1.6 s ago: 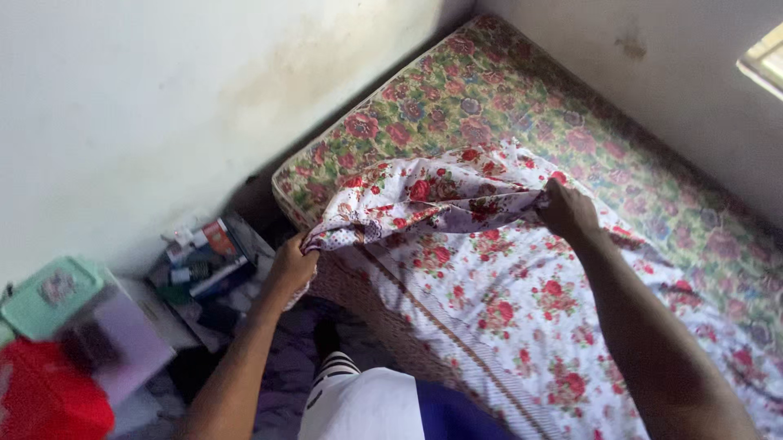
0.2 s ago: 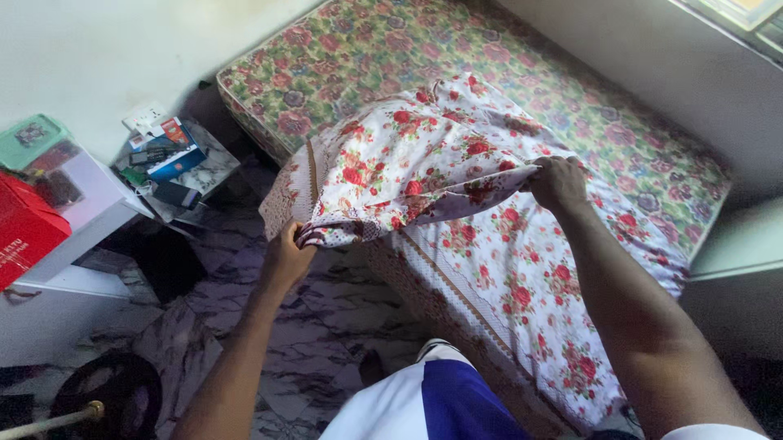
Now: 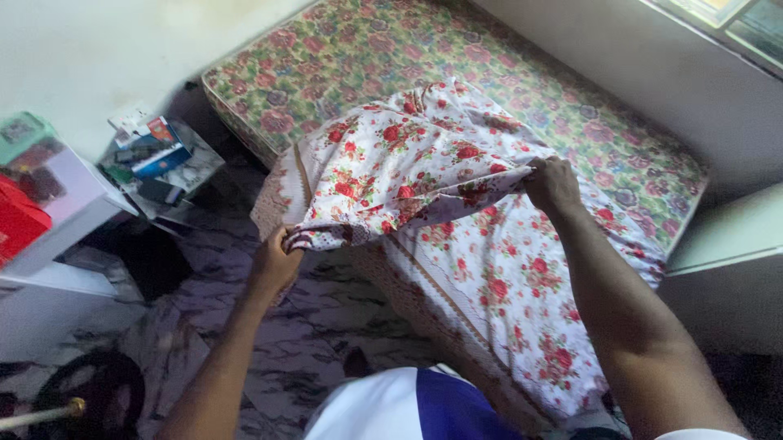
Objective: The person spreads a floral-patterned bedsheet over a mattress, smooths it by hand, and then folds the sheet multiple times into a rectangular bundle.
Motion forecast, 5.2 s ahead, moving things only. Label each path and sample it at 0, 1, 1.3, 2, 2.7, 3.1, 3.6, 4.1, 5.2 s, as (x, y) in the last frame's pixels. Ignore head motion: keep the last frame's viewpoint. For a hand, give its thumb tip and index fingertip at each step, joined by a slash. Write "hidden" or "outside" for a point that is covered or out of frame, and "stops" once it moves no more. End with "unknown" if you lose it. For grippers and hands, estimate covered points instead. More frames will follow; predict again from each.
white bedsheet with red flowers: (459, 208) (445, 205) (452, 201) (449, 238) (494, 242) (510, 248) (502, 255) (516, 263) (511, 234)
left hand: (304, 243)/(297, 231) (353, 239)/(356, 234) (374, 247)/(368, 243) (398, 325)/(404, 345) (442, 321)/(455, 334) (515, 363)/(516, 377) (529, 366)/(517, 383) (598, 429)/(583, 437) (489, 322)/(487, 310)
right hand: (524, 178)/(526, 167) (604, 199)/(598, 194) (636, 195)/(616, 189) (601, 231)/(595, 243) (702, 211)/(684, 210) (742, 235)/(741, 228) (729, 263)/(735, 265) (780, 289)/outside (619, 262)/(610, 254)

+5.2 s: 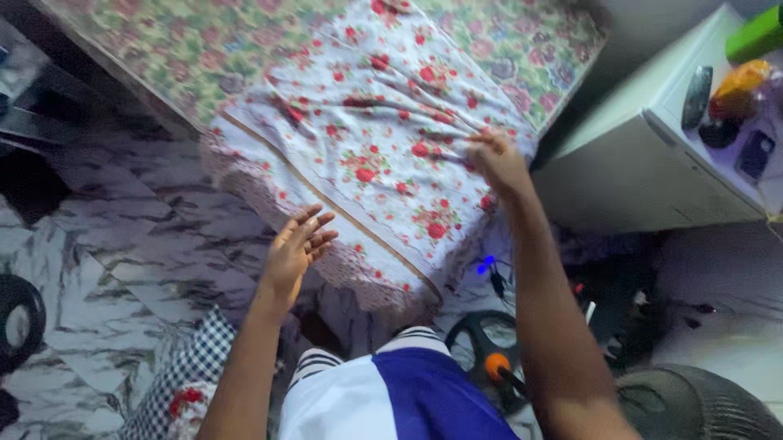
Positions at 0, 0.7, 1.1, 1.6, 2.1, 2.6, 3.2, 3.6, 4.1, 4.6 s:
white bedsheet with red flowers: (373, 153) (373, 153) (373, 153) (373, 153) (373, 153) (373, 153) (373, 153) (430, 59) (422, 64) (426, 50)
left hand: (311, 220)/(320, 208) outside outside outside outside outside outside outside outside outside
right hand: (472, 145)/(469, 138) (212, 173)/(209, 164) (117, 101)/(119, 95) outside outside outside (285, 41)/(295, 44) (307, 38)/(323, 46) (321, 38)/(331, 41) (315, 45)/(326, 65)

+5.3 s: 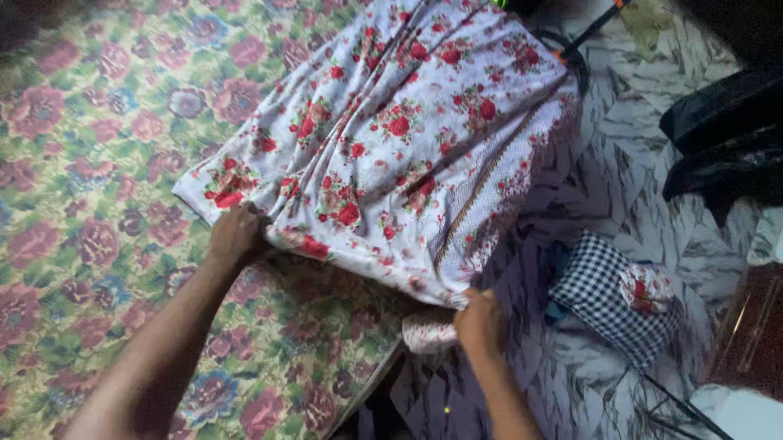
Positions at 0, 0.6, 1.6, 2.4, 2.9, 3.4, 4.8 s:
white bedsheet with red flowers: (391, 159) (405, 125) (394, 134) (394, 134) (415, 123) (431, 107) (465, 96)
left hand: (266, 230)/(259, 225) (261, 116)/(261, 114) (164, 107)/(154, 81) (166, 71)/(169, 63) outside outside (414, 92)/(408, 87)
right hand: (466, 308)/(464, 296) (562, 249)/(563, 234) (457, 286)/(444, 260) (520, 273)/(516, 262) (592, 191)/(595, 182) (607, 143)/(611, 140) (548, 154)/(550, 145)

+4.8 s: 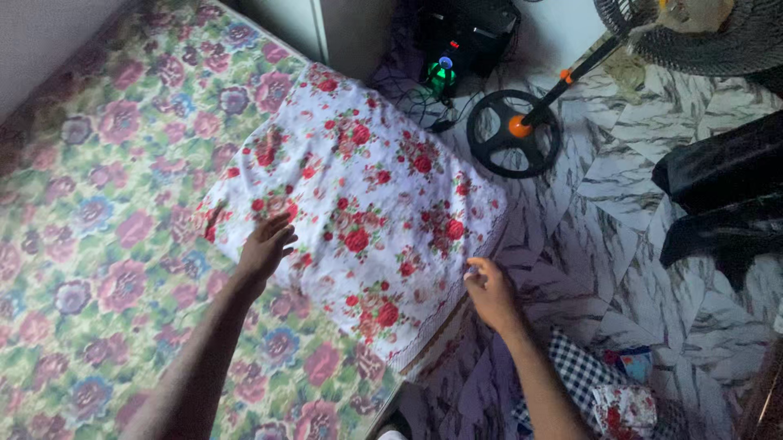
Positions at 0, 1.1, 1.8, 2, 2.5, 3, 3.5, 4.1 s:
white bedsheet with red flowers: (361, 214) (336, 222) (256, 287) (255, 297) (263, 281) (319, 243) (295, 230) (275, 262)
left hand: (289, 228)/(290, 215) (199, 222)/(207, 225) outside outside outside (137, 118)/(127, 112) (219, 229)/(211, 226) (253, 310)/(254, 312)
right hand: (466, 277)/(471, 261) (395, 375)/(394, 361) outside/(322, 437) outside/(351, 437) (446, 381)/(445, 372) (520, 259)/(520, 252) (401, 224)/(411, 208) (317, 229)/(338, 203)

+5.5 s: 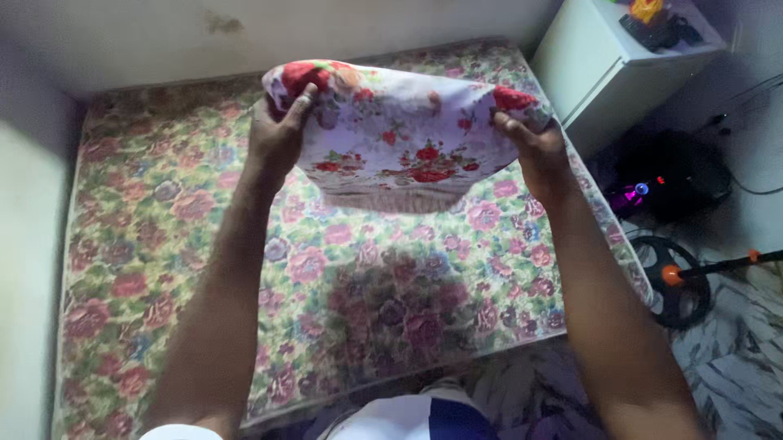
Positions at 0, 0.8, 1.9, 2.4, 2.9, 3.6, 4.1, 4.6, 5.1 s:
white bedsheet with red flowers: (398, 134) (399, 288) (408, 296) (385, 258) (385, 258) (385, 258) (385, 258) (372, 249) (370, 278)
left hand: (312, 97)/(316, 93) (351, 336)/(344, 315) (364, 349)/(350, 341) (340, 260)/(336, 255) (293, 323)/(295, 321) (312, 294)/(315, 289) (320, 294)/(310, 293) (339, 275)/(312, 285) (337, 315)/(339, 329)
right hand: (500, 126)/(493, 108) (461, 316)/(469, 290) (471, 316)/(476, 311) (475, 243)/(475, 242) (463, 306)/(464, 305) (447, 293)/(446, 289) (447, 264)/(451, 265) (423, 251)/(428, 256) (415, 267)/(417, 278)

